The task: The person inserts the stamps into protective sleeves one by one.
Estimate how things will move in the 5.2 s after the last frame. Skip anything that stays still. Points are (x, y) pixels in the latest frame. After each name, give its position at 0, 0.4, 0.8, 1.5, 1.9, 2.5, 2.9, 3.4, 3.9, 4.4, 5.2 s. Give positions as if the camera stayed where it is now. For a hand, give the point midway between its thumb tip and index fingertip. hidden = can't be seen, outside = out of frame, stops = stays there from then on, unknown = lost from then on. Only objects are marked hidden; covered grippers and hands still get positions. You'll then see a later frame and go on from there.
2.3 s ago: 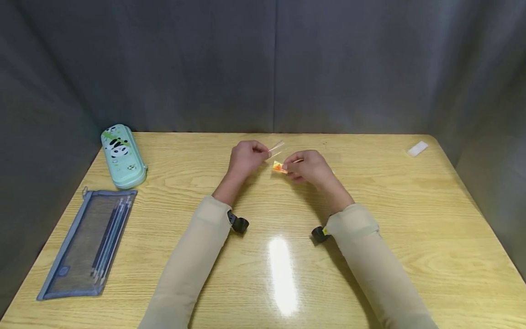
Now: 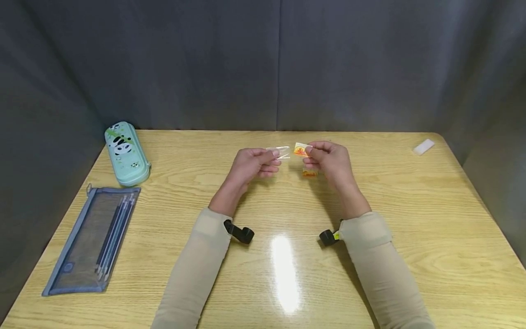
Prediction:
orange and yellow stamp: (302, 149) (298, 148) (297, 147) (299, 144) (298, 144) (295, 148) (295, 153) (295, 155) (292, 156) (289, 154) (287, 154)
right hand: (305, 148) (302, 147) (301, 146) (302, 143) (302, 143) (299, 148) (297, 153) (297, 153) (295, 155) stops

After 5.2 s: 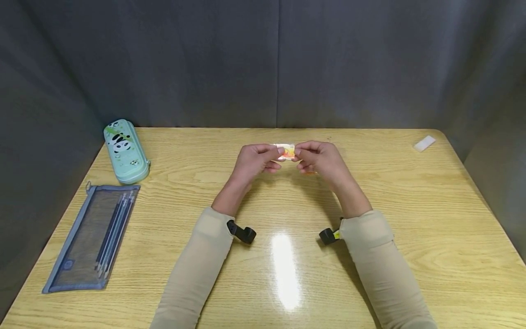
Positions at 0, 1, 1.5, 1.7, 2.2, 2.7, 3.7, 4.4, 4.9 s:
orange and yellow stamp: (287, 152) (286, 154) (287, 155) (287, 154) (285, 153) (284, 150) (278, 147) (275, 151) (275, 153)
clear plastic stamp sleeve: (284, 152) (283, 154) (285, 154) (285, 154) (283, 152) (282, 150) (277, 147) (274, 151) (271, 153)
left hand: (283, 151) (284, 154) (285, 155) (285, 155) (282, 152) (281, 149) (269, 147) (267, 149) (269, 145)

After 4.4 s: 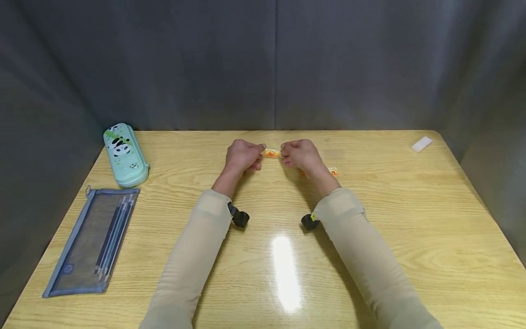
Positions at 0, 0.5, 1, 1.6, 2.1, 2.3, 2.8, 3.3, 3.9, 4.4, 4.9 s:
orange and yellow stamp: (307, 172) (307, 172) (307, 172) (307, 172) (307, 172) (307, 172) (308, 173) (314, 169) (320, 151) (317, 145) (307, 145)
left hand: (265, 151) (267, 147) (283, 146) (293, 151) (306, 152) (308, 153) (302, 158) (301, 157) (302, 160) (290, 152) (284, 151)
right hand: (283, 148) (285, 145) (303, 143) (314, 154) (311, 165) (310, 167) (310, 173) (316, 169) (320, 150) (319, 146) (308, 144)

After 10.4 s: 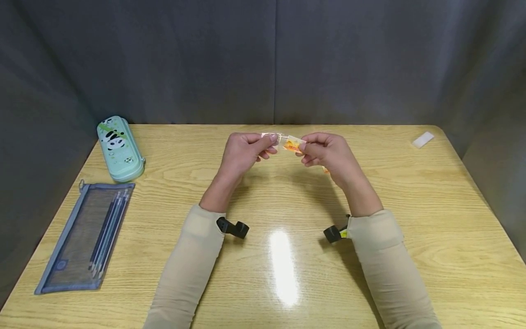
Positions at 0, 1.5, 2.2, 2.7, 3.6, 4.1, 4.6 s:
clear plastic stamp sleeve: (275, 141) (288, 143) (287, 144) (286, 141) (287, 145) stops

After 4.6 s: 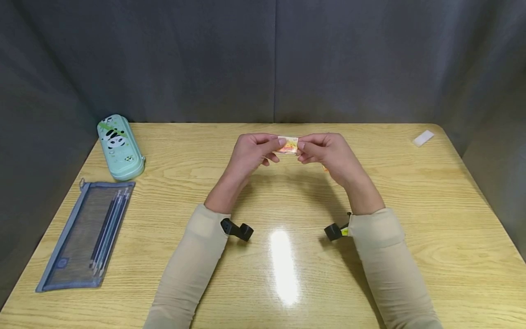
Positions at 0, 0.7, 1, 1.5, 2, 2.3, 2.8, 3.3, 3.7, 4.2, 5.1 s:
orange and yellow stamp: (288, 144) (290, 146) (289, 145) (288, 145) (289, 148) (289, 148) (289, 146) (296, 140) (297, 136) (297, 138) (297, 141)
clear plastic stamp sleeve: (288, 144) (288, 146) (287, 145) (287, 145) (288, 148) (287, 148) (288, 146) (295, 140) (295, 137) (296, 138) (296, 141)
right hand: (295, 146) (297, 147) (296, 146) (296, 147) (297, 150) (297, 150) (296, 145) (303, 139) (305, 133) (306, 136) (305, 141)

